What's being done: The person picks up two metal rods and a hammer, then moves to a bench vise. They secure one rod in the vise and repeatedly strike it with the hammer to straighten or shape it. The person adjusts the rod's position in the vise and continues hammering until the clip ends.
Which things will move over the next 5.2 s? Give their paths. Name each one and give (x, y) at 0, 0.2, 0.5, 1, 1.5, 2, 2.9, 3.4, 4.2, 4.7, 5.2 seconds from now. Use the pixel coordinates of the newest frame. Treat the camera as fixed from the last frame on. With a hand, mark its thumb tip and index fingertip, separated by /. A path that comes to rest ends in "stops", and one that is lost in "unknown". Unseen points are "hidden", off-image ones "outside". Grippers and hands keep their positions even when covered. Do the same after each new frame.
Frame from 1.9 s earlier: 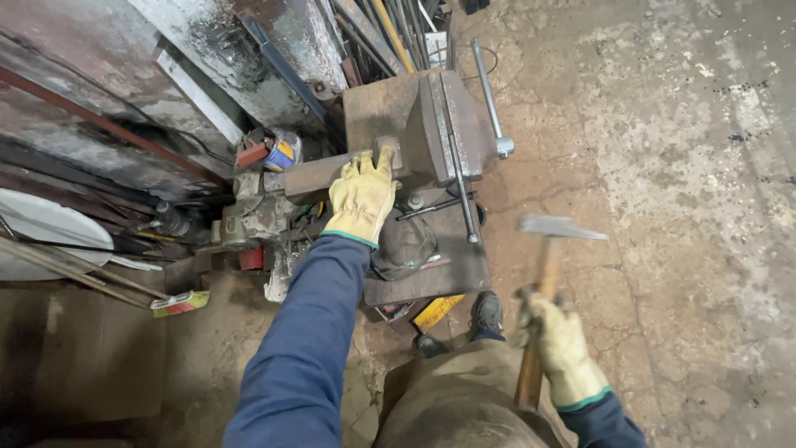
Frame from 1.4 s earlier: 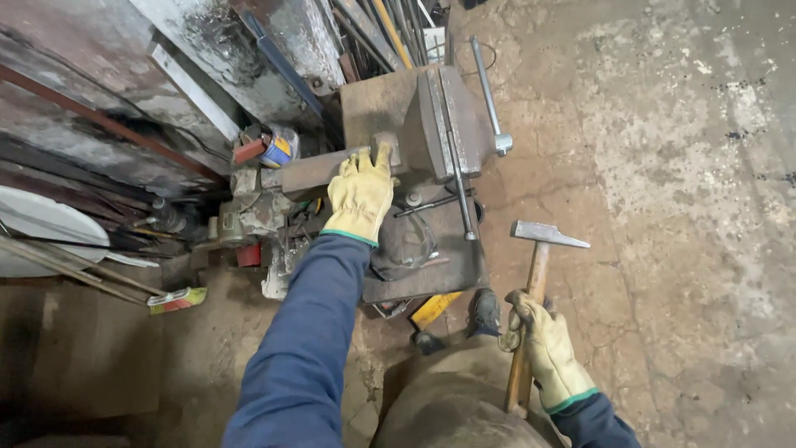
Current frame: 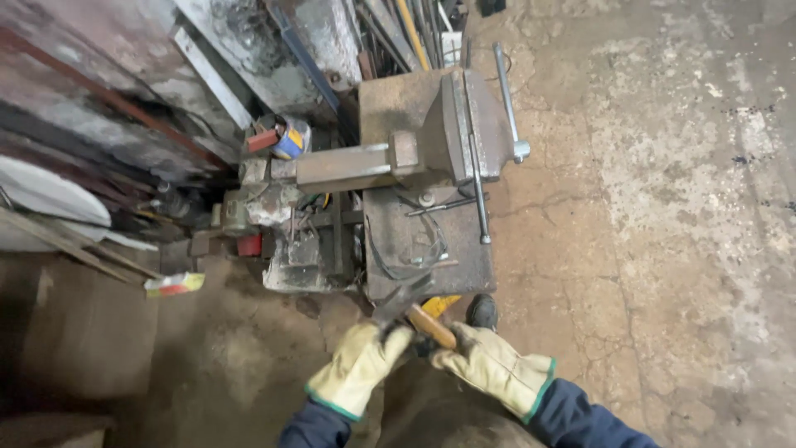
wooden-handled hammer: (423, 321) (473, 317) (464, 318) (445, 275) (529, 410) stops
metal rod with a head: (479, 190) (479, 190) (479, 190) (479, 190) (477, 184) (489, 179) (522, 350) (498, 352) (484, 338) (484, 342) (480, 334)
steel vise handle: (507, 97) (507, 97) (507, 97) (507, 97) (507, 92) (517, 119) (539, 176) stops
left hand: (405, 329)/(398, 320) (464, 405)/(459, 355) (422, 358)/(399, 334) (391, 306)/(363, 294) (480, 251)/(496, 265) (498, 245)/(506, 262) (529, 362)/(526, 339) (460, 294)/(491, 297) (472, 305)/(481, 283) (472, 303)/(480, 297) (471, 296)/(472, 289)
right hand: (440, 352)/(440, 330) (447, 345)/(449, 321) (460, 323)/(455, 324) (508, 314)/(511, 331) (509, 86)/(503, 97) (595, 106)/(543, 139) (514, 333)/(505, 311) (507, 409)/(487, 357) (501, 385)/(488, 353) (501, 386)/(495, 369) (502, 395)/(489, 360)

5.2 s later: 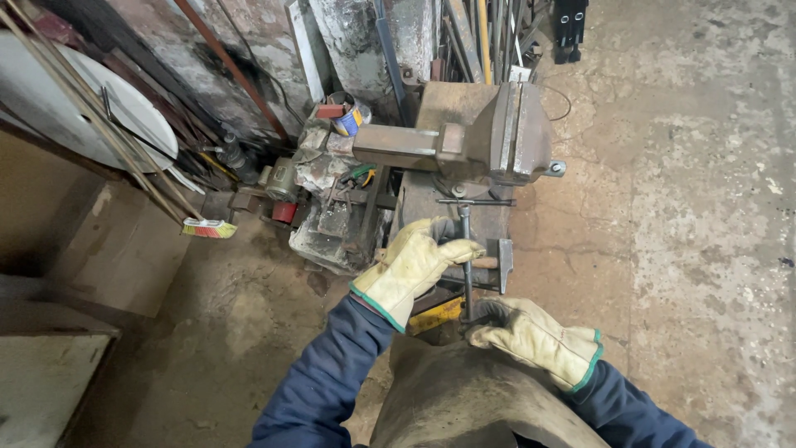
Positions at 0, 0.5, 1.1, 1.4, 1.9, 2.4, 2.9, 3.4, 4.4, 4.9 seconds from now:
metal rod with a head: (468, 269) (471, 277) (476, 285) (471, 279) (463, 286) (499, 269) (508, 271) (484, 276) (502, 265) (510, 269)
left hand: (470, 248)/(472, 245) (484, 266)/(475, 263) (481, 291)/(477, 275) (473, 258)/(470, 259) (455, 237)/(467, 249) (460, 289)/(462, 283) (529, 299)/(527, 307) (495, 308)/(504, 306) (521, 299)/(533, 309) (534, 301)/(534, 306)
right hand: (473, 337)/(470, 314) (477, 327)/(472, 312) (481, 321)/(481, 292) (478, 330)/(471, 320) (481, 348)/(459, 322) (518, 261)/(508, 254) (536, 233)/(498, 247) (502, 250)/(480, 261) (514, 215)/(488, 240) (507, 228)/(494, 244)

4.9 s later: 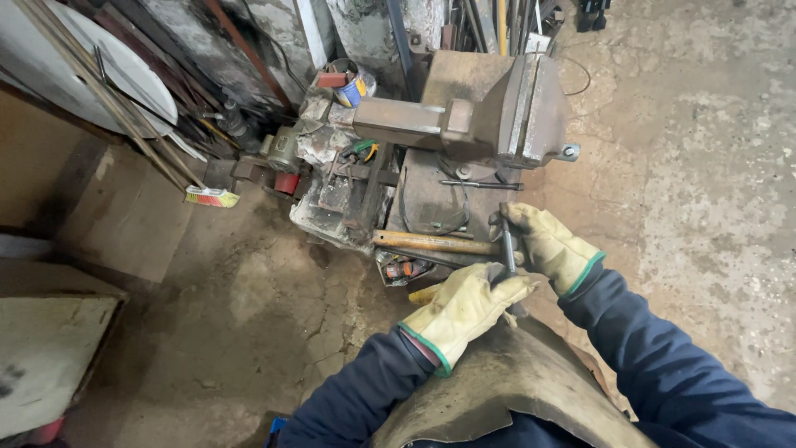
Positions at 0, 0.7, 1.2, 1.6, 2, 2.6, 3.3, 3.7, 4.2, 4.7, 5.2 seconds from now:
metal rod with a head: (509, 246) (560, 226) (560, 243) (517, 205) (507, 188) (509, 166) (508, 162) (512, 164) (512, 166) (515, 171) (503, 169)
steel vise handle: (571, 152) (571, 152) (571, 152) (571, 152) (571, 152) (571, 152) (563, 110) (547, 197) (593, 62) (590, 100) (576, 72)
left hand: (531, 281)/(531, 285) (579, 249)/(569, 270) (580, 272)/(562, 284) (527, 261)/(539, 242) (513, 238)/(506, 234) (510, 209)/(511, 215) (510, 207)/(512, 209) (515, 206)/(518, 207) (515, 211)/(516, 212) (523, 221)/(513, 224) (446, 236)/(445, 224)
right hand: (509, 203)/(495, 219) (578, 264)/(545, 269) (585, 278)/(549, 274) (554, 216)/(518, 222) (520, 197)/(496, 202) (548, 188)/(541, 197) (575, 110)/(566, 109) (555, 219)/(544, 205) (588, 50)/(589, 72) (610, 19)/(621, 6) (591, 92)/(603, 93)

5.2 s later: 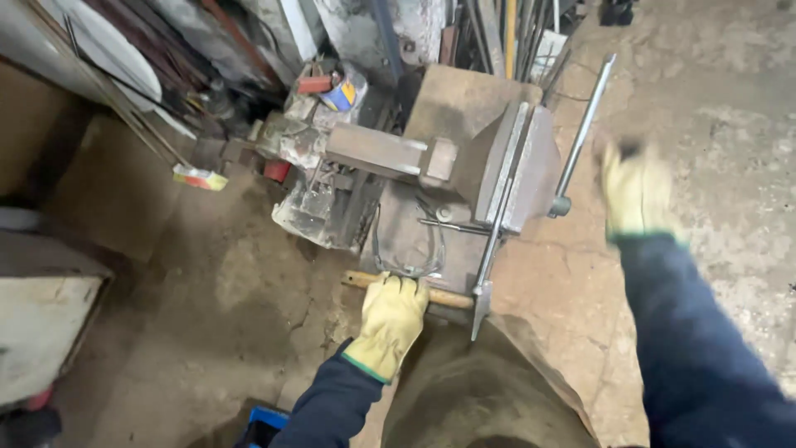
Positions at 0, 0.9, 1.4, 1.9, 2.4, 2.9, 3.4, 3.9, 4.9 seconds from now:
wooden-handled hammer: (433, 296) (404, 336) (401, 322) (393, 352) (403, 342) (398, 333) (385, 322) (402, 332) (395, 335)
left hand: (419, 299)/(420, 283) (413, 377)/(416, 348) (415, 341)/(412, 326) (407, 364)/(406, 356) (422, 334)/(420, 327) (412, 319)/(411, 327) (399, 311)/(403, 318) (417, 324)/(418, 333) (412, 342)/(407, 343)
right hand: (597, 158)/(610, 159) (501, 345)/(513, 304) (490, 193)/(531, 158) (500, 197)/(543, 154) (500, 195)/(532, 154) (495, 197)/(530, 154) (499, 197)/(533, 155) (511, 197)/(537, 156) (531, 207)/(543, 176)

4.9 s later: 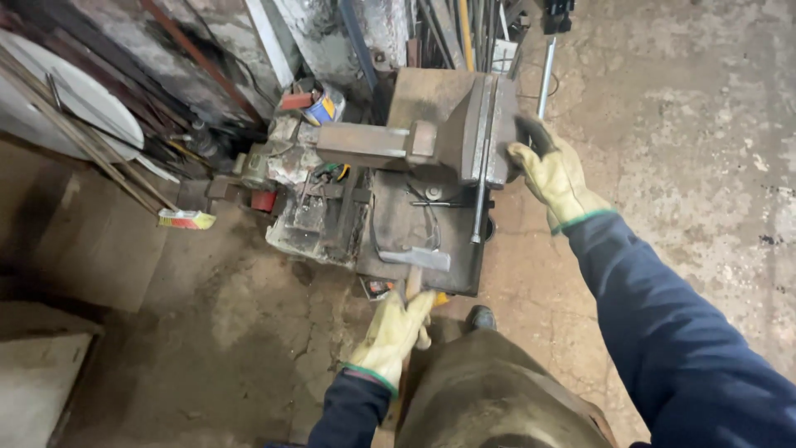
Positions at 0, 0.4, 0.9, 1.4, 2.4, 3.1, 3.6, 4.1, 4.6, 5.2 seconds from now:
wooden-handled hammer: (410, 302) (453, 311) (421, 263) (409, 287) stops
metal rod with a head: (481, 193) (481, 193) (481, 193) (481, 193) (531, 242) (522, 286) (523, 276) (529, 284) (532, 299) (468, 314)
left hand: (429, 294)/(424, 300) (457, 336)/(444, 332) (373, 283)/(360, 261) (450, 262)/(451, 259) (544, 292)/(518, 309) (547, 337)/(502, 324) (541, 335)/(499, 326) (538, 350)/(508, 337) (537, 396)/(533, 366) (460, 360)/(457, 368)
right hand: (515, 150)/(520, 122) (487, 292)/(482, 289) (464, 292)/(488, 269) (583, 119)/(562, 134) (528, 208)/(531, 211) (522, 228)/(506, 241) (555, 220)/(506, 242) (567, 221)/(507, 250) (541, 247)/(514, 252) (482, 287)/(475, 293)

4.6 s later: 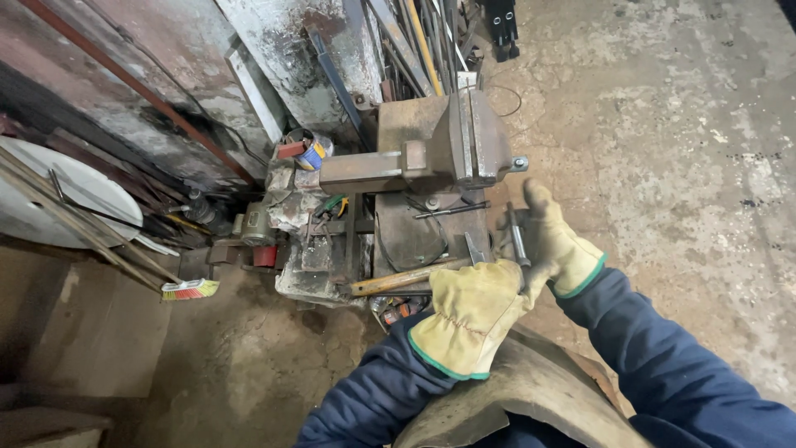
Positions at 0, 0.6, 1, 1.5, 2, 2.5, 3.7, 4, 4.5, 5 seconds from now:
metal rod with a head: (516, 235) (471, 281) (421, 283) (471, 239) (453, 225) stops
metal rod with a head: (451, 210) (451, 210) (453, 217) (505, 241) (532, 249) (531, 248) (524, 225) (523, 227) (518, 231) (518, 216)
left hand: (534, 298)/(527, 280) (472, 318)/(471, 330) (435, 317)/(439, 328) (495, 260)/(504, 274) (496, 242)/(503, 249) (510, 249)/(518, 257) (567, 287)/(530, 287) (567, 309)/(533, 290) (545, 279)/(505, 293) (565, 277)/(520, 293)
right hand: (517, 199)/(498, 216) (478, 257)/(474, 267) (482, 217)/(493, 206) (536, 237)/(557, 243) (568, 263)/(566, 265) (566, 273)/(557, 274) (565, 245)/(528, 273) (546, 245)/(513, 249) (554, 242)/(508, 244) (563, 228)/(517, 237)

